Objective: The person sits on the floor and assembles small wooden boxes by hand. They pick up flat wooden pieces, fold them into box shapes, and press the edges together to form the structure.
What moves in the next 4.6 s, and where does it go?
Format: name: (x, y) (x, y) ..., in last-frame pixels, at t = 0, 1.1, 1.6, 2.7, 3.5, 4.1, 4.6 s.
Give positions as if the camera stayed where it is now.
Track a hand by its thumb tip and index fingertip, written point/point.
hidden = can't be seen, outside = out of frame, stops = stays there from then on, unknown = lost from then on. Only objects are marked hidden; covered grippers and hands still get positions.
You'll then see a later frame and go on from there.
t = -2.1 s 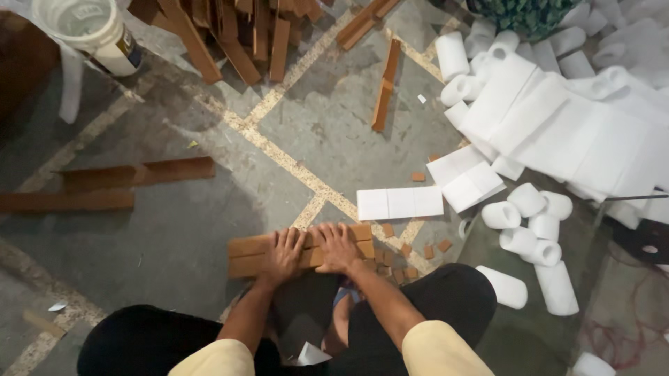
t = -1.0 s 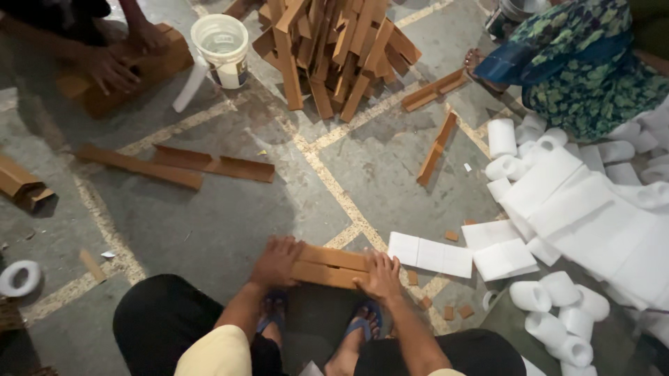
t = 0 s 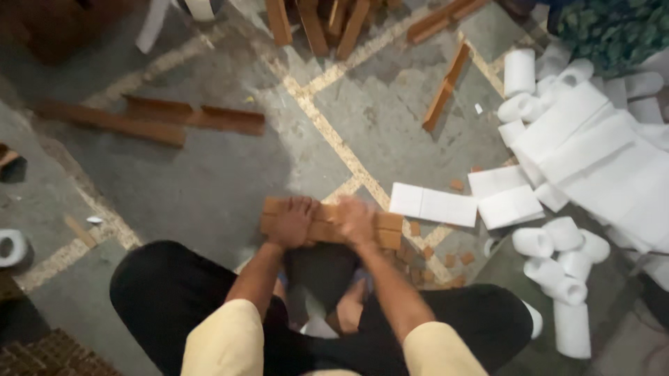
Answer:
brown cardboard block with edge strips: (331, 222) (321, 217) (327, 213) (334, 212) (328, 210) (324, 204) (326, 212)
left hand: (314, 244)/(313, 203) (309, 238)/(308, 195) (314, 221)/(311, 192) (302, 204)/(286, 193) (264, 195)/(255, 195) (329, 184)/(322, 185) (310, 187)/(296, 186)
right hand: (333, 217)/(342, 196) (371, 210)/(384, 191) (288, 208)/(300, 178) (396, 208)/(412, 194) (398, 208)/(407, 206) (334, 179)/(342, 166) (346, 190)/(353, 176)

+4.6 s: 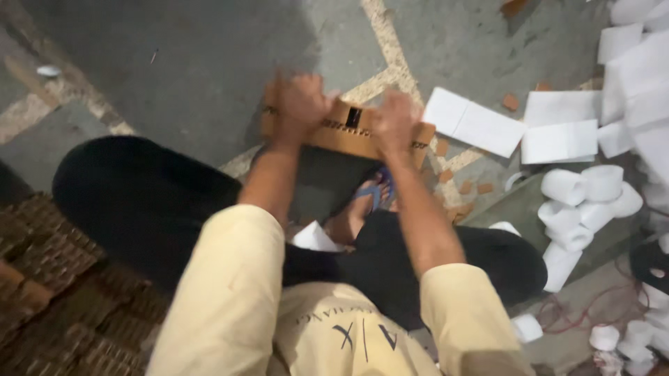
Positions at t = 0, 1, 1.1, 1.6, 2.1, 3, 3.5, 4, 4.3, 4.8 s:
left hand: (336, 93)/(318, 86) (356, 103)/(345, 83) (355, 107)/(346, 86) (337, 100)/(320, 73) (273, 82)/(255, 77) (270, 99)/(264, 95) (341, 168)/(343, 115) (343, 167)/(344, 112) (299, 156)/(290, 100) (297, 153)/(289, 102)
right hand: (379, 104)/(391, 86) (361, 101)/(369, 87) (361, 102)/(369, 87) (371, 116)/(384, 99) (433, 125)/(447, 120) (428, 140)/(434, 136) (354, 170)/(372, 116) (356, 167)/(372, 114) (383, 174)/(404, 124) (381, 176)/(403, 125)

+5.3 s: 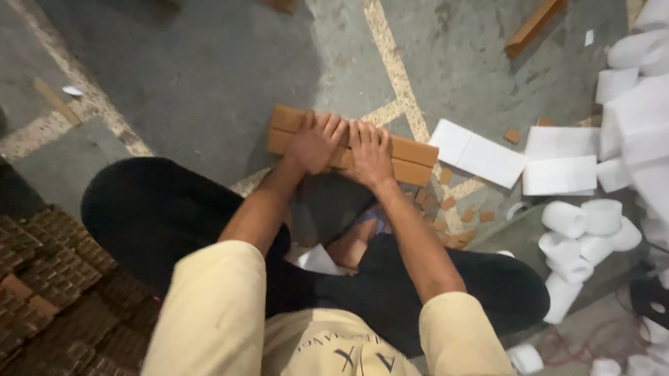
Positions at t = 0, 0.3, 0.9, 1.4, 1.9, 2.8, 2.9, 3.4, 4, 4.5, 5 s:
left hand: (330, 162)/(343, 121) (335, 159)/(347, 119) (303, 165)/(309, 113) (332, 164)/(336, 117) (340, 160)/(346, 118) (335, 171)/(342, 122) (335, 171)/(341, 123) (332, 174)/(342, 123) (339, 165)/(342, 118) (335, 174)/(343, 126) (339, 178)/(339, 126)
right hand: (334, 166)/(353, 120) (335, 169)/(354, 119) (388, 186)/(412, 138) (344, 173)/(371, 123) (336, 161)/(355, 120) (454, 141)/(458, 144) (451, 139)/(459, 142) (389, 154)/(405, 114) (341, 148)/(362, 121) (428, 136)/(449, 122) (414, 156)/(450, 135)

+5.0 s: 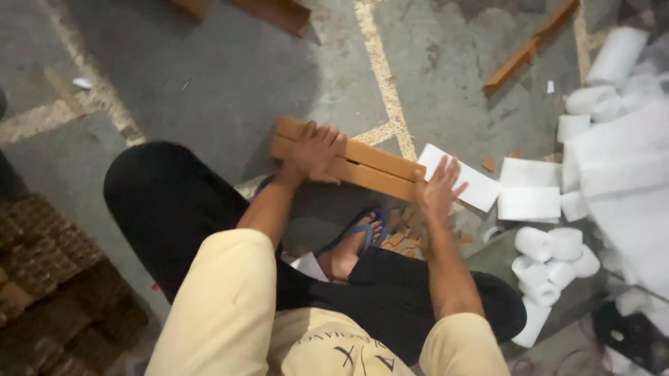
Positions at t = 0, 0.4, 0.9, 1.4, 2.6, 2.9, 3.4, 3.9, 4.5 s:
brown cardboard block with edge strips: (348, 160) (352, 164) (349, 161) (350, 166) (385, 114) (366, 120) (294, 78) outside outside
left hand: (335, 182)/(340, 134) (350, 151)/(338, 138) (335, 159)/(328, 129) (307, 176)/(306, 124) (351, 147)/(355, 124) (331, 152)/(351, 143) (266, 127)/(301, 113) outside outside
right hand: (405, 168)/(437, 152) (356, 191)/(368, 145) (354, 190)/(377, 144) (382, 201)/(409, 159) (396, 166)/(399, 135) (387, 197)/(408, 137) (379, 215)/(361, 171) (364, 175)/(336, 140) (320, 176)/(304, 144)

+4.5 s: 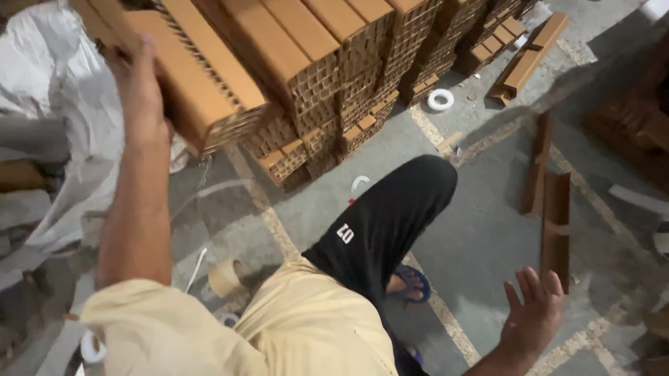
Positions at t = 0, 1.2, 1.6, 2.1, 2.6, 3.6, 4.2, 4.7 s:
brown honeycomb cardboard block: hidden outside outside outside outside (541, 341) (538, 347) (530, 345)
left hand: (156, 47)/(120, 32) (433, 29)/(470, 0) (427, 2)/outside (619, 153)/outside (598, 343)/outside (540, 353)/(564, 343) (537, 360)/(562, 349) (534, 358)/(558, 347)
right hand: (556, 290)/(551, 273) outside (500, 373)/outside (502, 349)/(534, 357) outside outside outside outside

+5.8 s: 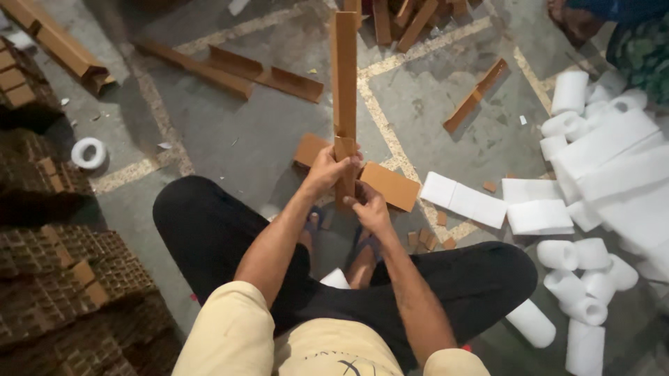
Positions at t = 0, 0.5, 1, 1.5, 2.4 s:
notched brown cardboard angle strip: (345, 110) (357, 114) (412, 149) (369, 164) (381, 166)
left hand: (356, 158)/(359, 149) (362, 162)/(364, 157) (384, 204)/(382, 193) (369, 175)/(378, 145) (378, 173)/(378, 143)
right hand: (346, 200)/(348, 183) (348, 203)/(354, 192) (393, 177)/(413, 150) (367, 191)/(381, 162) (378, 180)/(381, 172)

